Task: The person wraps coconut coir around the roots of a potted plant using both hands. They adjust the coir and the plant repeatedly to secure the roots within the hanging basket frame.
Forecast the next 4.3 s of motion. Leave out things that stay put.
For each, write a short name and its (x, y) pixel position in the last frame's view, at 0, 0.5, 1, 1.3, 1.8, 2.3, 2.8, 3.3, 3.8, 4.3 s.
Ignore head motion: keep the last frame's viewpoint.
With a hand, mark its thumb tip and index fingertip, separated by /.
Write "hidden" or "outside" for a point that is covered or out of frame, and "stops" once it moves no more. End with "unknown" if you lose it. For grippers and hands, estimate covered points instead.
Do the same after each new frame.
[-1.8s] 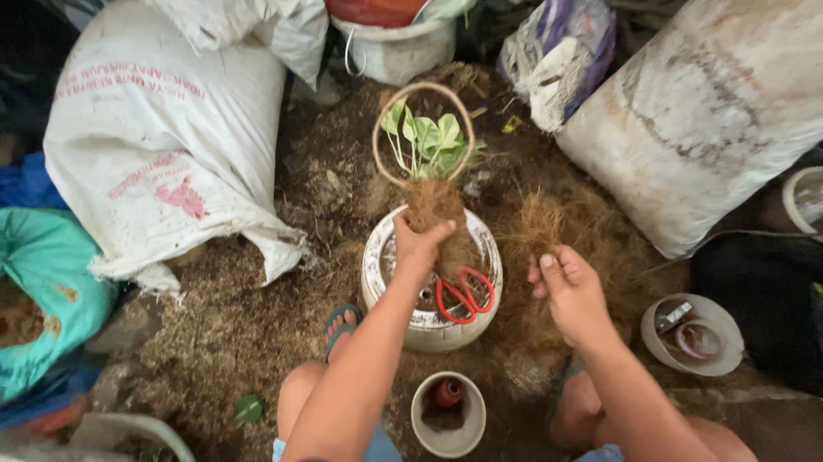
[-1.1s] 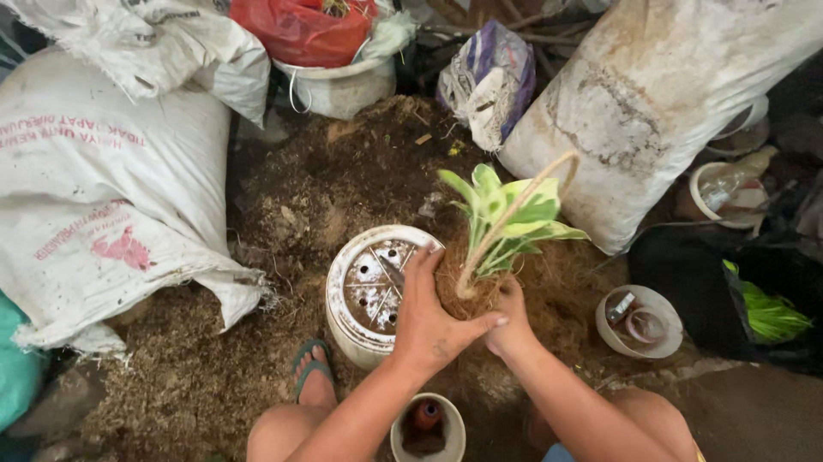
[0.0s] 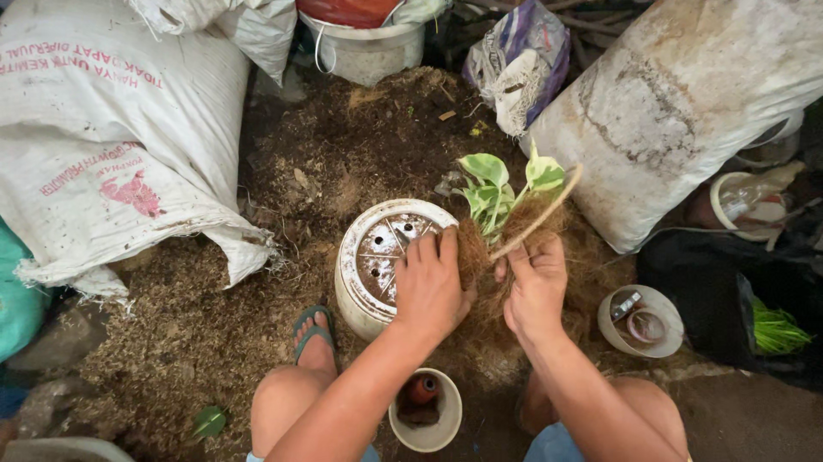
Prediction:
variegated plant with coir root ball and rope hoop: (491, 231) (494, 233) (496, 227) (497, 235) (504, 241) (510, 246) (506, 236) (501, 229) (499, 233) (485, 236)
tuft of brown coconut coir: (530, 225) (519, 225) (484, 240) (473, 252) (479, 265) (486, 282) hidden hidden hidden hidden
left hand: (469, 290)/(448, 225) (473, 297)/(449, 229) (474, 297)/(445, 235) (474, 299)/(441, 245) (481, 305)/(433, 222) (488, 311)/(455, 231) (479, 299)/(449, 229) (479, 285)/(446, 226) (465, 282)/(470, 260) (470, 277)/(462, 272)
right hand: (515, 240)/(520, 232) (508, 248)/(512, 236) (503, 256)/(494, 245) (504, 262)/(487, 243) (516, 265)/(495, 230) (515, 277)/(490, 236) (481, 265)/(512, 218) (480, 260)/(517, 241) (482, 262)/(511, 244) (493, 272)/(496, 247)

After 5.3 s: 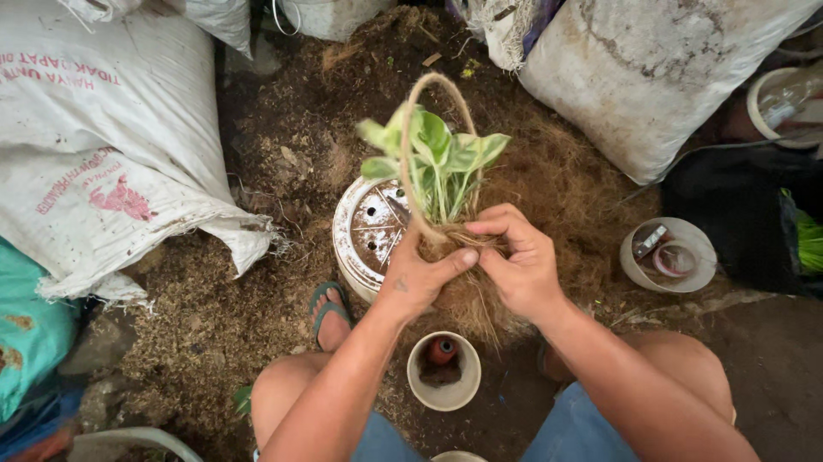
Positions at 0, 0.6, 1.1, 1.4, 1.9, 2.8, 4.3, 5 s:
variegated plant with coir root ball and rope hoop: (447, 216) (442, 219) (426, 226) (380, 202) (417, 185) (435, 208) (427, 186) (447, 196)
left hand: (475, 254)/(453, 218) (464, 260)/(450, 219) (445, 265)/(418, 199) (410, 243)/(386, 197) (428, 242)/(410, 202) (453, 243)/(395, 191) (446, 241)/(405, 176) (454, 242)/(418, 180)
right hand: (479, 248)/(470, 229) (498, 250)/(479, 231) (487, 277)/(468, 251) (459, 271)/(456, 224) (475, 245)/(474, 225) (458, 271)/(455, 252) (521, 252)/(525, 211) (476, 242)/(477, 253)

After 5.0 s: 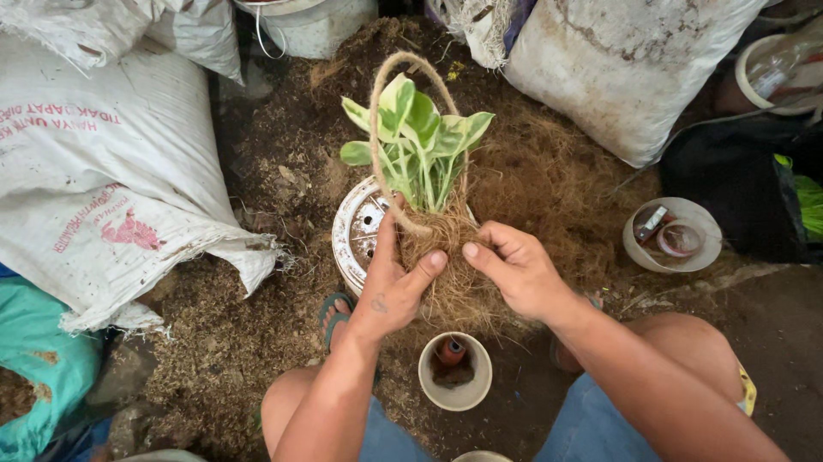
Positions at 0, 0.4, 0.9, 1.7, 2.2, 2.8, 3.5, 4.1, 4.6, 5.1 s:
variegated plant with coir root ball and rope hoop: (433, 208) (427, 219) (446, 202) (459, 201) (450, 211) (417, 217) (303, 212) (384, 242) (358, 200) (397, 214)
left hand: (443, 253)/(404, 195) (434, 269)/(403, 200) (425, 248)/(394, 234) (429, 255)/(415, 214) (462, 261)/(417, 203) (452, 257)/(427, 215) (318, 236)/(320, 197) (371, 288)/(402, 236) (365, 214)/(363, 193) (412, 235)/(397, 206)
right hand: (468, 249)/(471, 260) (467, 262)/(472, 214) (461, 258)/(474, 203) (459, 261)/(485, 206) (448, 265)/(472, 225) (429, 322)/(459, 233) (521, 278)/(514, 278) (570, 156)/(570, 158) (425, 317)/(419, 308) (481, 213)/(475, 209)

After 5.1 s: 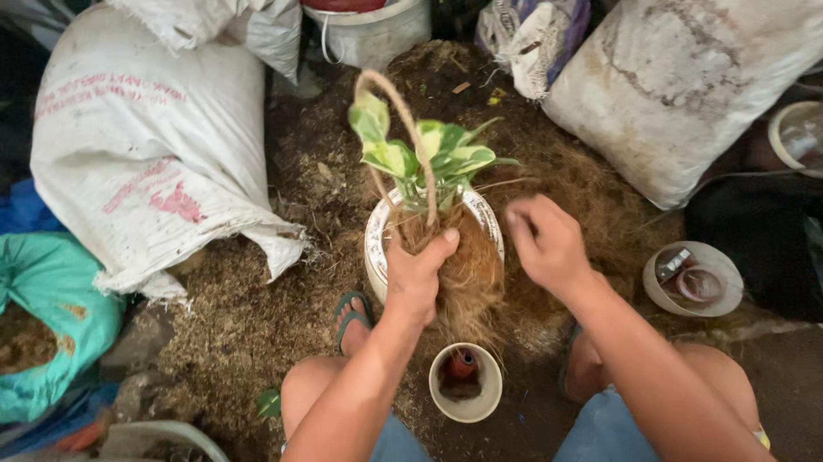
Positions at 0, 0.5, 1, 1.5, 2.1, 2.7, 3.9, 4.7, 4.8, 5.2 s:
variegated plant with coir root ball and rope hoop: (435, 214) (427, 203) (505, 307) (415, 321) (369, 298) (392, 299) (400, 375) (368, 312) (368, 320) (405, 422)
left hand: (447, 234)/(434, 208) (445, 222)/(418, 195) (468, 371)/(487, 284) (396, 327)/(388, 298) (338, 307)/(327, 276) (388, 346)/(337, 286) (378, 399)/(370, 354) (369, 360)/(312, 309) (374, 370)/(316, 318) outside/(398, 392)
right hand: (511, 226)/(506, 221) (449, 344)/(444, 339) (532, 252)/(523, 239) (617, 299)/(619, 277) outside/(520, 443) (477, 407)/(467, 408) (612, 432)/(585, 404) (520, 423)/(508, 419) (509, 422)/(498, 419) (484, 356)/(476, 354)

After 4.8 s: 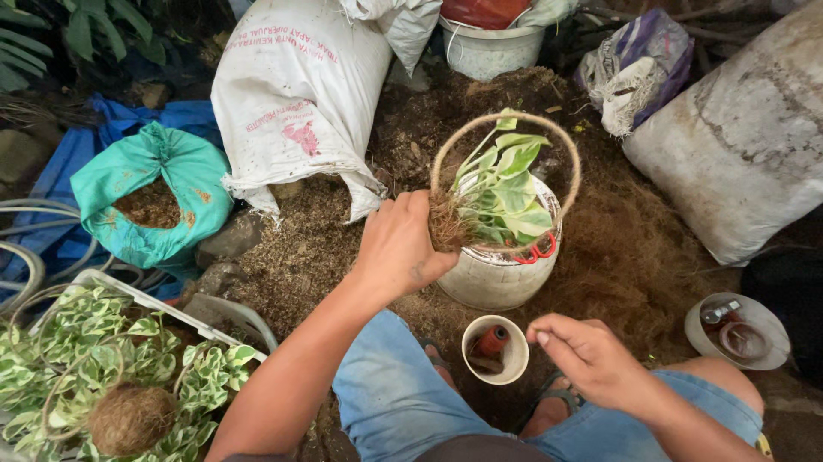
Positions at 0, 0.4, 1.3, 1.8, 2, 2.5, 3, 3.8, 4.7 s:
variegated plant with coir root ball and rope hoop: (460, 216) (486, 262) (436, 213) (475, 239) (504, 323) (434, 263) (466, 223) (482, 342) (427, 215)
left hand: (453, 256)/(424, 204) (469, 314)/(481, 252) (423, 248)/(403, 202) (453, 284)/(441, 225) (453, 361)/(476, 294) (425, 270)/(418, 237) (448, 260)/(428, 207) (441, 355)/(459, 304) (415, 250)/(392, 198)
right hand: (542, 337)/(532, 337) (522, 313)/(514, 313) (543, 351)/(522, 331) (510, 332)/(500, 330) (524, 289)/(506, 291) (563, 273)/(550, 255) (499, 361)/(492, 349) (576, 188)/(566, 197) (589, 334)/(573, 337)

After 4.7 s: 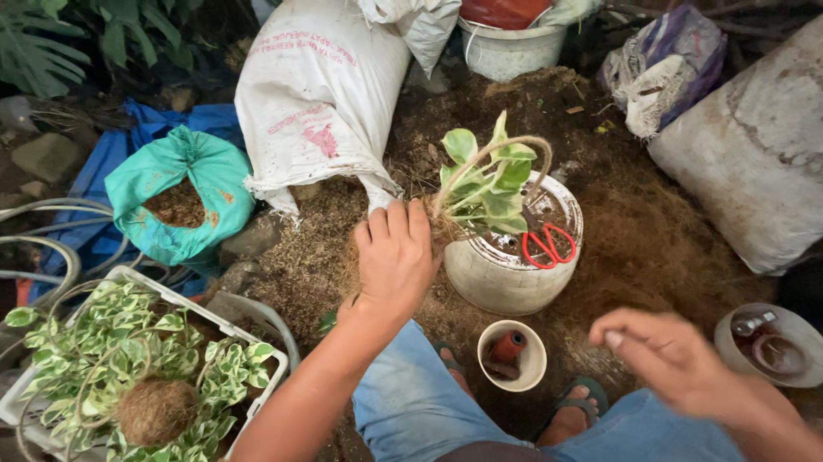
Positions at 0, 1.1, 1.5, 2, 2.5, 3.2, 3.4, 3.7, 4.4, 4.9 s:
variegated plant with coir root ball and rope hoop: (447, 216) (467, 245) (517, 362) (471, 246) (474, 265) (561, 313) (565, 321) (569, 309) (486, 228) (534, 391)
left hand: (435, 250)/(413, 199) (470, 285)/(447, 234) (467, 404)/(484, 334) (461, 275)/(448, 231) (465, 306)/(451, 242) (546, 352)/(515, 280) (540, 323)/(524, 290) (532, 302)/(518, 263) (462, 280)/(483, 240) (464, 392)/(487, 335)
right hand: (613, 340)/(596, 342) (547, 324)/(535, 331) (535, 237)/(528, 238) (538, 352)/(534, 339) (514, 335)/(504, 334) (533, 301)/(507, 292) (539, 303)/(520, 287) (543, 285)/(522, 273) (554, 292)/(542, 294) (622, 206)/(609, 196)

